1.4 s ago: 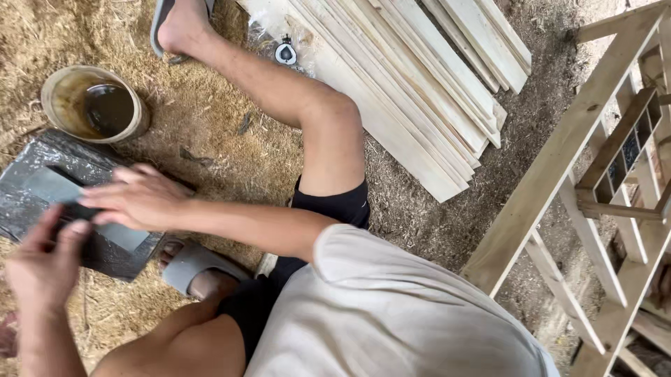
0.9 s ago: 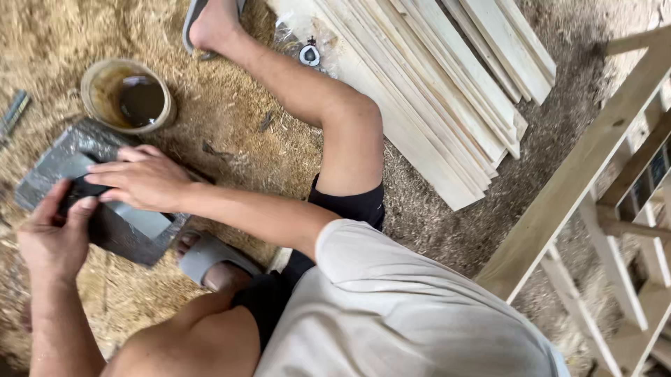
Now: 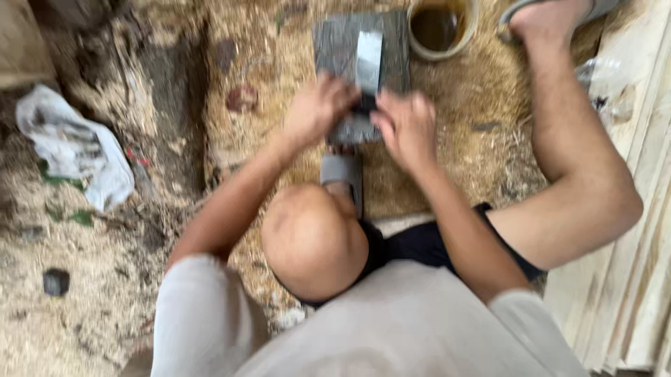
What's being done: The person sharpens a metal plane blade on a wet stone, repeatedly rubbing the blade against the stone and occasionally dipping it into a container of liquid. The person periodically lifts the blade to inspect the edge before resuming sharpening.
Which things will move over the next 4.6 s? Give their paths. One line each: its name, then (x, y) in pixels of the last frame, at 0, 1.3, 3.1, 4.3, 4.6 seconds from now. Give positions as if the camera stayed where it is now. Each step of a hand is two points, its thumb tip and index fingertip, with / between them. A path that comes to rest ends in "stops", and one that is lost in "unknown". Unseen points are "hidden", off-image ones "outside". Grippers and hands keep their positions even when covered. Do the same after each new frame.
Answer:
plane blade in black holder: (364, 104) (371, 53) (370, 49) (364, 98) (362, 117)
left hand: (346, 112)/(357, 88) (353, 77)/(369, 51) (353, 73)/(360, 53) (336, 104)/(343, 85) (341, 110)/(341, 93)
right hand: (373, 114)/(377, 97) (373, 83)/(385, 60) (376, 80)/(381, 65) (373, 103)/(382, 74) (371, 117)/(377, 89)

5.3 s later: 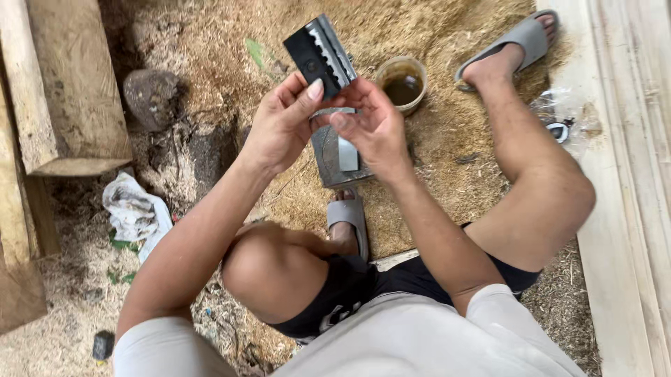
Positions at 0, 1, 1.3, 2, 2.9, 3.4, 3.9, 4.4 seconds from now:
plane blade in black holder: (320, 58) (350, 134) (346, 135) (364, 140) (397, 120) (416, 127) (396, 135) (342, 148)
narrow grey-green whetstone: (347, 145) (347, 145) (347, 145) (347, 145) (347, 145) (347, 130) (344, 139) (343, 134)
left hand: (315, 94)/(325, 83) (338, 145)/(331, 132) (333, 145)/(324, 134) (357, 148)/(354, 133) (342, 150)/(331, 125) (360, 159)/(347, 141) (346, 170)/(336, 155) (348, 161)/(347, 141)
right hand: (335, 121)/(339, 92) (394, 123)/(365, 125) (386, 124)/(360, 130) (398, 136)/(377, 127) (408, 130)/(411, 118) (431, 134)/(431, 131) (407, 141)/(406, 137) (390, 86)/(388, 93)

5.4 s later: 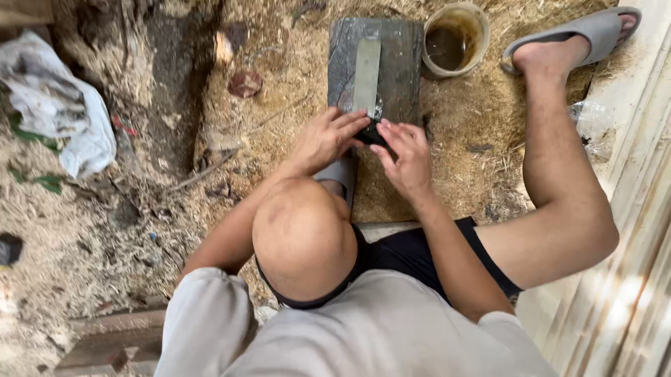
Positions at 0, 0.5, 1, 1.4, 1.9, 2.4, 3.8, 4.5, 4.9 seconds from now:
plane blade in black holder: (370, 133) (370, 128) (369, 121) (362, 132) (369, 127) (377, 94) (387, 75) (365, 129) (365, 106)
left hand: (357, 137)/(362, 111) (353, 121)/(367, 98) (357, 121)/(364, 97) (352, 121)/(354, 99) (365, 132)/(366, 106) (378, 108)/(373, 76) (386, 93)/(379, 60) (370, 125)/(367, 96) (361, 114)/(362, 87)
right hand: (369, 137)/(376, 112) (369, 131)/(377, 107) (374, 119)/(381, 93) (374, 109)/(373, 84) (371, 135)/(374, 110) (379, 108)/(382, 94) (384, 88)/(390, 70) (376, 122)/(376, 104) (372, 113)/(376, 92)

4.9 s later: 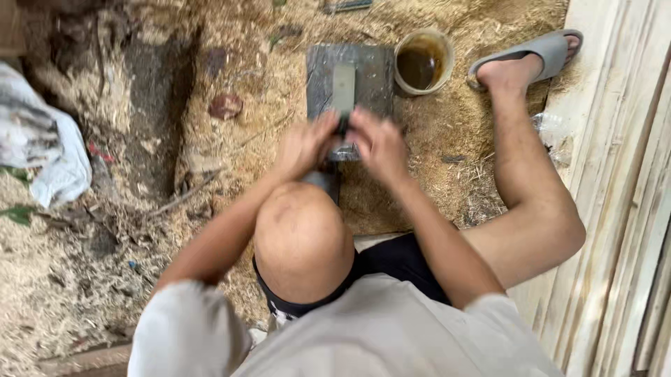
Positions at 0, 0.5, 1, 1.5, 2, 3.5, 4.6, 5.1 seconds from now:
plane blade in black holder: (343, 124) (337, 149) (339, 155) (337, 152) (338, 145) (353, 70) (348, 134) (347, 154)
left hand: (340, 132)/(339, 106) (332, 144)/(335, 121) (329, 146)/(333, 122) (328, 147)/(333, 121) (328, 141)/(330, 118) (345, 99)/(343, 72) (344, 135)/(345, 108) (336, 142)/(342, 119)
right hand: (351, 130)/(353, 111) (346, 137)/(347, 119) (343, 140)/(345, 120) (339, 144)/(343, 123) (341, 133)/(337, 114) (352, 97)/(353, 77) (350, 134)/(353, 115) (347, 146)/(350, 126)

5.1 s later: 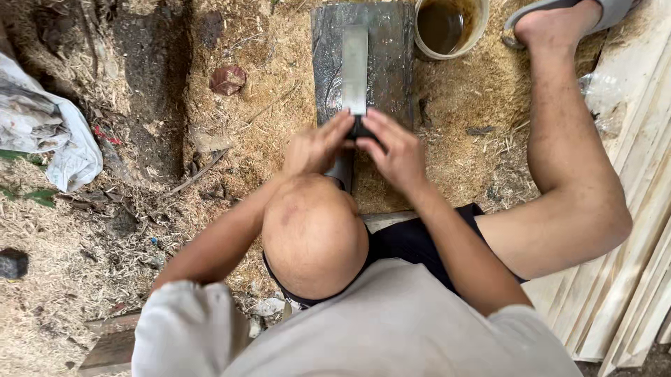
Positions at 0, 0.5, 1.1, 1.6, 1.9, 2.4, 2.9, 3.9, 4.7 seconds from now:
plane blade in black holder: (360, 129) (362, 130) (359, 63) (364, 45) (368, 108) (374, 86) (369, 75) (353, 45) (348, 100)
left hand: (347, 116)/(353, 89) (346, 126)/(359, 95) (351, 90)/(356, 59) (354, 75)/(357, 49) (365, 98)/(368, 66) (373, 96)/(370, 64) (365, 87)/(368, 53) (344, 78)/(345, 52) (333, 101)/(341, 76)
right hand: (359, 120)/(362, 97) (363, 124)/(367, 100) (361, 88)/(369, 65) (363, 77)/(370, 56) (371, 108)/(376, 91) (382, 84)/(386, 74) (361, 76)/(360, 56) (356, 81)/(362, 57) (349, 107)/(356, 81)

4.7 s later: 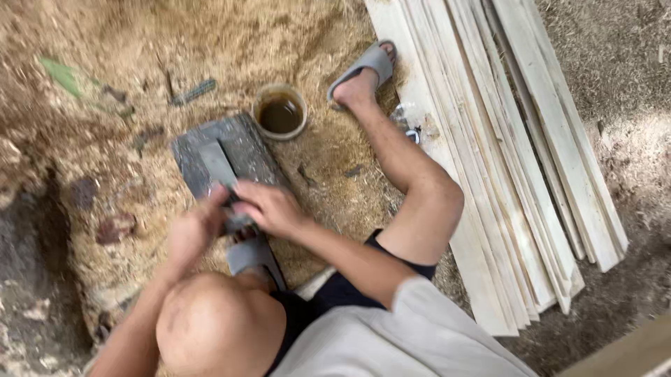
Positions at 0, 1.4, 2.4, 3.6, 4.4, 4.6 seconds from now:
plane blade in black holder: (232, 199) (229, 174) (225, 145) (245, 200) (247, 214) (226, 166)
left hand: (221, 206)/(218, 184) (242, 183)/(223, 164) (240, 166)/(220, 152) (233, 199)/(226, 182) (251, 210)/(236, 193) (237, 181)/(219, 160)
right hand: (233, 204)/(230, 183) (235, 185)/(233, 166) (228, 169)/(229, 152) (237, 191)/(232, 176) (233, 206)/(227, 184) (221, 181)/(219, 161)

